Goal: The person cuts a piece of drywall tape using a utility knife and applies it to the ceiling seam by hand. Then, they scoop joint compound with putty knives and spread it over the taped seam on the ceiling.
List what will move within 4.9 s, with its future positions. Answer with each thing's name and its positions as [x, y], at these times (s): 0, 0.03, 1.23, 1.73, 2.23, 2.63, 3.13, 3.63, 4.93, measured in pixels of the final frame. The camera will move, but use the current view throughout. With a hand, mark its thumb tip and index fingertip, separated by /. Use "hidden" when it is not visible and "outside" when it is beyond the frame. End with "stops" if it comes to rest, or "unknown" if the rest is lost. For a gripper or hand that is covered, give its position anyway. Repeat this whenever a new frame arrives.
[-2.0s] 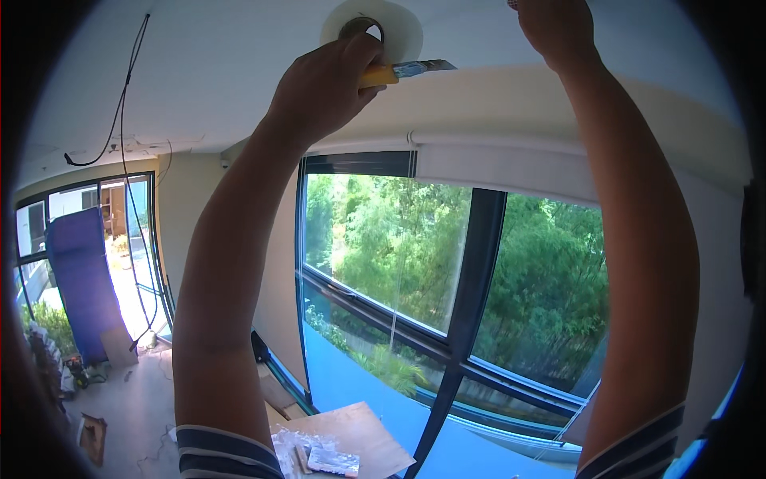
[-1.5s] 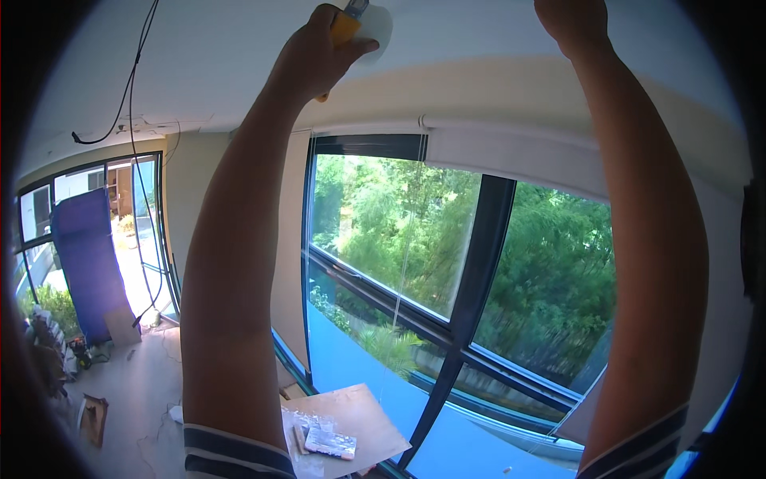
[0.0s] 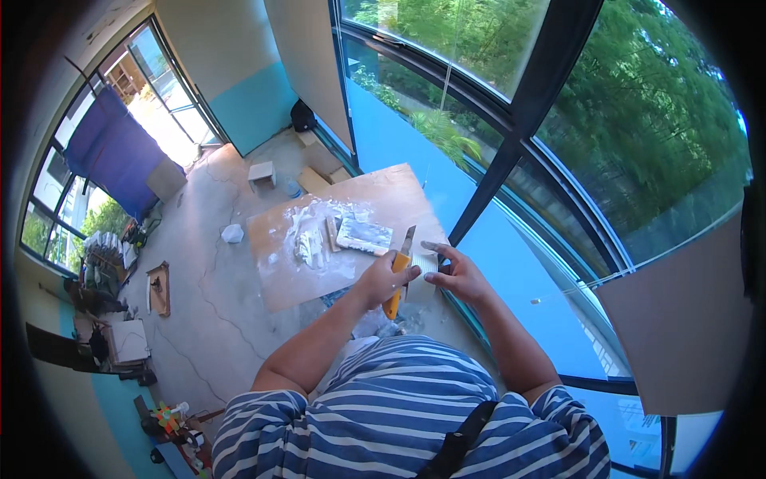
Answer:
white roll of mesh drywall tape: [423, 263] [423, 264] [438, 291] [442, 297] [439, 299] [447, 293] [446, 287] [437, 269] [435, 271]
yellow utility knife: [399, 272] [399, 272] [408, 278] [414, 281] [414, 275] [415, 272] stops
strip of mesh drywall tape: hidden hidden hidden hidden [452, 218] [461, 238] [458, 223] [463, 226] [473, 216]
left hand: [418, 270]/[406, 265] [420, 271]/[408, 267] [407, 294]/[412, 276] [407, 292]/[424, 279] [401, 293]/[415, 277] [373, 288]/[379, 275] [410, 274]/[425, 266] [427, 288]/[421, 268] [427, 286]/[418, 265]
right hand: [425, 277]/[426, 246] [427, 278]/[428, 246] [441, 292]/[446, 254] [446, 300]/[445, 257] [440, 300]/[439, 260] [449, 294]/[453, 253] [446, 292]/[448, 248] [442, 278]/[453, 236] [440, 271]/[457, 230]

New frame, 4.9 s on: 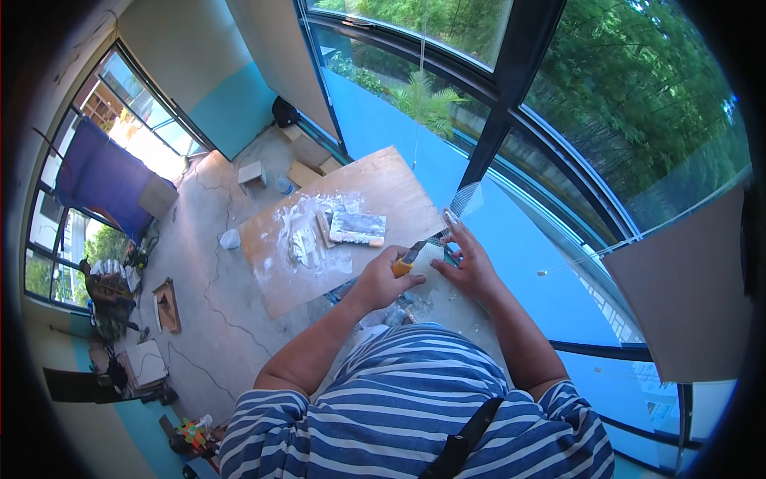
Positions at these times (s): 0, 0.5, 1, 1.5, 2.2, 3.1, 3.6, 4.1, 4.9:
white roll of mesh drywall tape: [429, 263] [435, 276] [440, 288] [439, 284] [429, 269] [434, 282] [424, 261] [389, 224] [395, 221]
yellow utility knife: [403, 263] [399, 265] [411, 253] [414, 253] [399, 265] [395, 248] [400, 272] [373, 238] [375, 231]
strip of mesh drywall tape: [463, 201] [471, 202] [463, 210] [463, 204] [470, 200] [466, 201] [461, 203] [482, 273] [492, 277]
left hand: [421, 280]/[410, 259] [408, 276]/[402, 258] [392, 266]/[405, 255] [401, 263]/[411, 254] [409, 277]/[401, 258] [393, 255]/[395, 246] [422, 287]/[417, 273] [388, 237]/[390, 236] [469, 229]/[464, 195]
right hand: [433, 264]/[447, 217] [434, 272]/[452, 218] [436, 283]/[447, 225] [435, 280]/[446, 221] [430, 266]/[456, 209] [428, 280]/[445, 218] [425, 257]/[455, 211] [487, 284]/[490, 281] [514, 293]/[512, 276]

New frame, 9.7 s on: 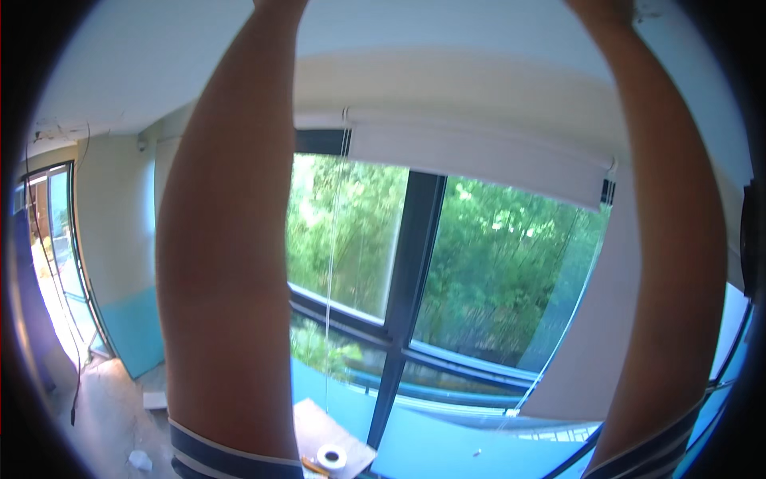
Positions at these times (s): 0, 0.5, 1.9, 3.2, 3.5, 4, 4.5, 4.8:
yellow utility knife: [315, 467] [315, 467] [322, 472] outside stops
wide putty knife with orange and white handle: hidden [291, 456] [291, 456] [291, 456] [291, 456] [339, 443] [386, 425] [415, 411]
left hand: outside [263, 374]/[262, 374] [307, 459]/[294, 458] outside [288, 474]/outside [332, 433]/[329, 432] [333, 436]/[344, 433] [364, 427]/[378, 424]

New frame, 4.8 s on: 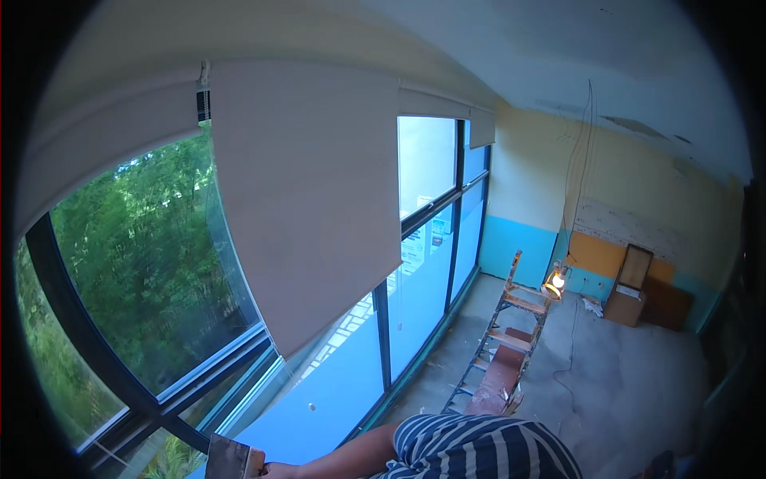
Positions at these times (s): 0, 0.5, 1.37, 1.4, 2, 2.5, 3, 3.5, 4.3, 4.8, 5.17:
wide putty knife with orange and white handle: [232, 460] [263, 454] outside outside outside outside outside [295, 475] [319, 401] [330, 401] [321, 407]
right hand: outside [271, 438]/[263, 447] outside outside outside outside [258, 472]/[256, 477] [292, 465]/[288, 467] [335, 389]/[313, 393] [336, 388]/[312, 391] [323, 393]/[299, 398]

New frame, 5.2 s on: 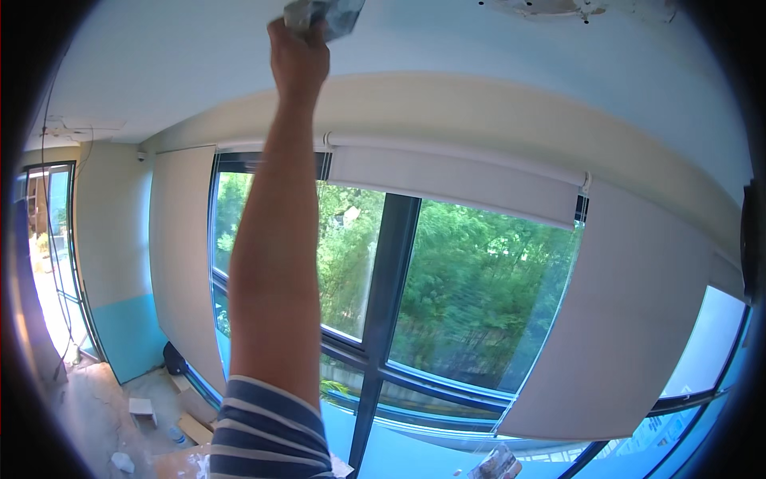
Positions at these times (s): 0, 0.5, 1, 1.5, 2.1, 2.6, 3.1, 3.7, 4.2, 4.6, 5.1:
wide putty knife with orange and white handle: [497, 466] [469, 456] [449, 455] [428, 447] [419, 446] [427, 449] [422, 442] [417, 452] [431, 458] [430, 458] [421, 461]
dark putty knife with wooden handle: [326, 14] outside outside outside [327, 388] [385, 441] [383, 410] [315, 12] outside outside hidden
left hand: [323, 18]/[284, 18] outside outside unknown
right hand: [507, 461]/[490, 449] [486, 458]/[467, 448] [472, 458]/[450, 451] [442, 456]/[426, 452] [428, 449]/[420, 442] [434, 456]/[431, 445] [431, 452]/[427, 438] [429, 455]/[413, 448] [445, 461]/[426, 456] [441, 461]/[423, 456] [435, 465]/[417, 460]

